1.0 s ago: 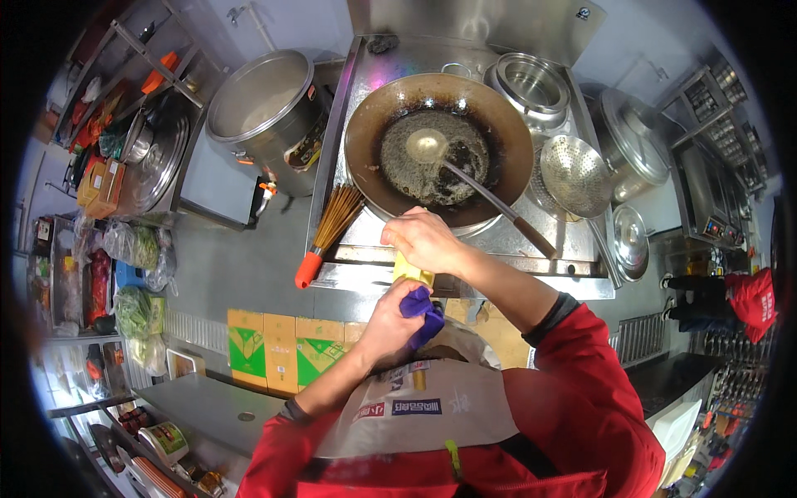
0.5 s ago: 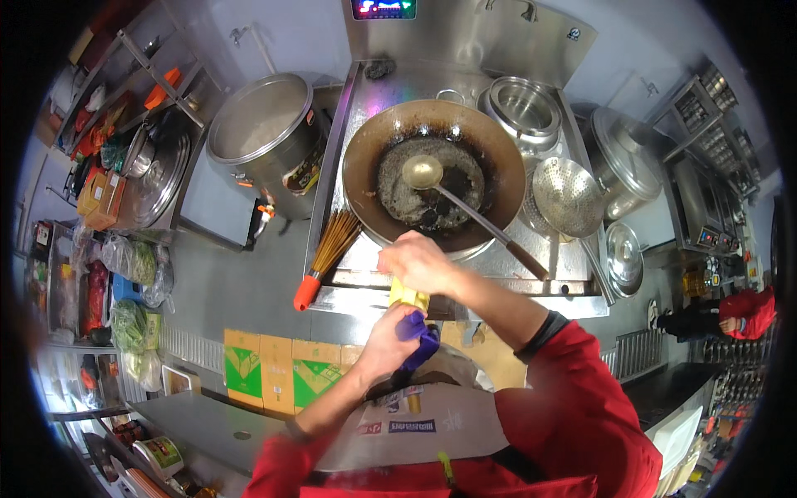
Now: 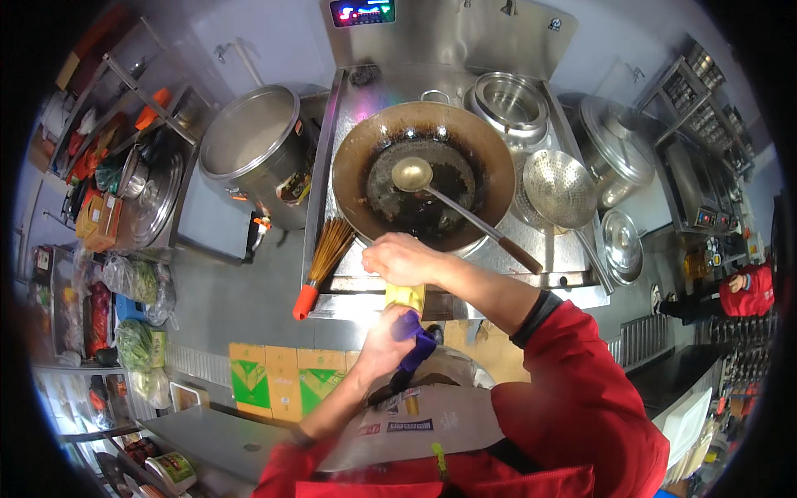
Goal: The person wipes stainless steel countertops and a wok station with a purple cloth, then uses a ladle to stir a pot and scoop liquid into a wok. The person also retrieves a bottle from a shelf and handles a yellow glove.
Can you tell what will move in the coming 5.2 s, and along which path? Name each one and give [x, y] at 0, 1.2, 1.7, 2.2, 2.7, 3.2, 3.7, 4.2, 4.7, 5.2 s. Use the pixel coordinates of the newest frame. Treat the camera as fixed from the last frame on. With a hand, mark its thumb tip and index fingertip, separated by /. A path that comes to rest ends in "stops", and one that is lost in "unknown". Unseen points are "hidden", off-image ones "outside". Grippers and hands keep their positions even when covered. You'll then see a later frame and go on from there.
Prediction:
yellow detergent pump bottle: [405, 296] [465, 323] [457, 497] outside outside outside outside outside outside outside
purple cloth: [413, 340] [390, 340] [379, 391] [400, 484] outside outside outside [424, 473] [413, 435] [415, 403]
left hand: [412, 334]/[415, 316] [391, 336]/[395, 314] [371, 369]/[395, 380] [396, 475]/[390, 490] outside outside outside [425, 465]/[437, 470] [414, 436]/[430, 442] [421, 404]/[440, 406]
right hand: [369, 263]/[379, 270] [384, 264]/[394, 257] [439, 413]/[461, 401] [357, 492]/outside outside outside outside outside outside outside

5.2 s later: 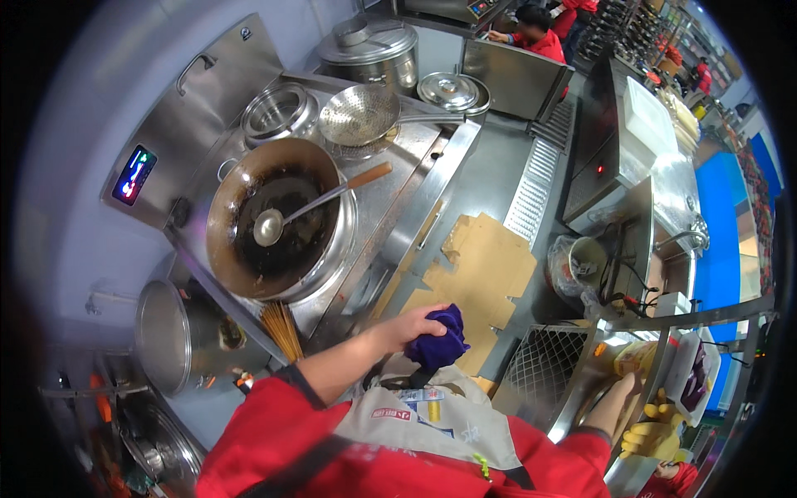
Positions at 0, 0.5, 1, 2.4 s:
yellow detergent pump bottle: [633, 360] [637, 341] hidden hidden
purple cloth: [440, 339] [415, 286] [416, 220] [347, 261]
left hand: [442, 333]/[458, 319] [397, 265]/[416, 261] [393, 249]/[382, 237] [355, 424]/[348, 412]
right hand: [642, 371]/[644, 371] [474, 266]/[472, 253] [432, 223]/[409, 205] [295, 272]/[277, 270]

